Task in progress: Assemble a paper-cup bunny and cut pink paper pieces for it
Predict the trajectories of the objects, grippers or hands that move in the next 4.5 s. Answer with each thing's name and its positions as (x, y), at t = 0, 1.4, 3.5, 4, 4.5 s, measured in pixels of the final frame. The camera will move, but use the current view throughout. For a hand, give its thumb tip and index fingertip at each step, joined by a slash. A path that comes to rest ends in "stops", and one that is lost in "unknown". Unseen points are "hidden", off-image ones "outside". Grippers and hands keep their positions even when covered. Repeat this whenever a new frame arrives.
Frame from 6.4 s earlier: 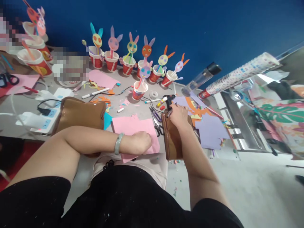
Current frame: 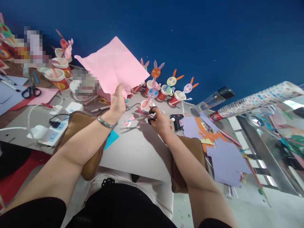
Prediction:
large pink paper sheet: (114, 67) (132, 80) (147, 92) hidden hidden
black-handled scissors: (149, 114) (167, 125) (158, 127) stops
left hand: (121, 80)/(128, 88) (143, 100)/(142, 110) (148, 119)/(152, 121) unknown
right hand: (151, 119)/(149, 111) (156, 125)/(161, 126) (151, 132)/(153, 137) (152, 131)/(155, 137) (153, 130)/(156, 137)

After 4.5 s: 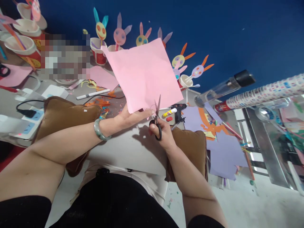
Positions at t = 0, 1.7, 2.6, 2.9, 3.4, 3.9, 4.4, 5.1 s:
large pink paper sheet: hidden (156, 73) (162, 74) (163, 74) (166, 79) (168, 81) (164, 86) (154, 82)
right hand: (149, 123)/(153, 130) (147, 122)/(154, 129) (147, 123)/(156, 128) (147, 123)/(156, 129) (147, 123)/(155, 129) (146, 124)/(154, 128) (144, 123)/(151, 127) (154, 134)/(158, 134)

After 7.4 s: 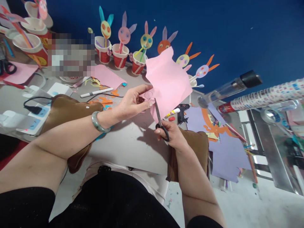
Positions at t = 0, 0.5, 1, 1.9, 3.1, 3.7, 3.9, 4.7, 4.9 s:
large pink paper sheet: (167, 82) (164, 84) (164, 86) (165, 87) (165, 90) (168, 88) (167, 93) (173, 92) (177, 92)
left hand: (156, 102)/(155, 90) (156, 102)/(154, 90) (157, 102)/(156, 92) (158, 103)/(153, 99) (157, 108)/(148, 104) (157, 110)/(146, 106) (158, 114)/(149, 108) (156, 118)/(154, 114) (155, 119)/(153, 115)

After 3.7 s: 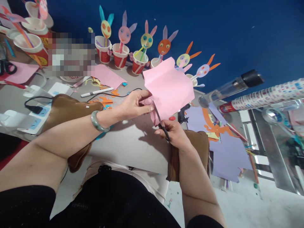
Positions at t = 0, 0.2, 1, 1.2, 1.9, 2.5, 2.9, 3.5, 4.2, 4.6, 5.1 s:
large pink paper sheet: (168, 87) (167, 93) (173, 92) (177, 91) (192, 99) (174, 97) (190, 106) (205, 122) (220, 138) stops
black-handled scissors: (161, 122) (160, 122) (159, 123) (158, 123) (160, 126) (195, 117) (204, 127) (185, 122) (167, 117) (164, 120) (171, 117)
small pink paper cutout: hidden hidden hidden hidden hidden (146, 100) (148, 105) (147, 111) (149, 116) stops
left hand: (157, 110)/(146, 105) (159, 113)/(149, 108) (156, 118)/(154, 113) (155, 118)/(154, 114) (163, 111)/(151, 111) (159, 108)/(147, 106) (157, 116)/(149, 113) (151, 120)/(154, 113) (147, 127)/(156, 115) (145, 128)/(156, 117) (148, 123)/(156, 113)
right hand: (152, 132)/(165, 132) (152, 132)/(165, 132) (150, 133)/(162, 135) (151, 133)/(163, 134) (152, 132)/(164, 132) (188, 114)/(189, 110) (185, 120)/(191, 120) unknown

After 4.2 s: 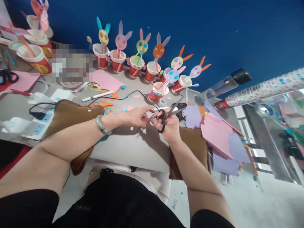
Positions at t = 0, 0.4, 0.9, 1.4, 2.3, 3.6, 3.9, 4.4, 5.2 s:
black-handled scissors: (166, 117) (163, 119) (170, 116) (170, 115) (156, 118) stops
small pink paper cutout: (149, 117) (149, 120) (150, 118) (155, 113) (153, 107) stops
left hand: (147, 127)/(156, 115) (145, 128)/(155, 117) (148, 123)/(155, 113) (159, 112)/(151, 117) (159, 105)/(148, 110) (158, 108)/(150, 110) (157, 108)/(150, 110) (157, 108)/(149, 110) (156, 108)/(147, 109)
right hand: (149, 121)/(159, 116) (148, 124)/(157, 119) (153, 118)/(162, 117) (155, 117)/(161, 117) (148, 123)/(150, 127) (148, 121)/(151, 127) (147, 121)/(152, 128) stops

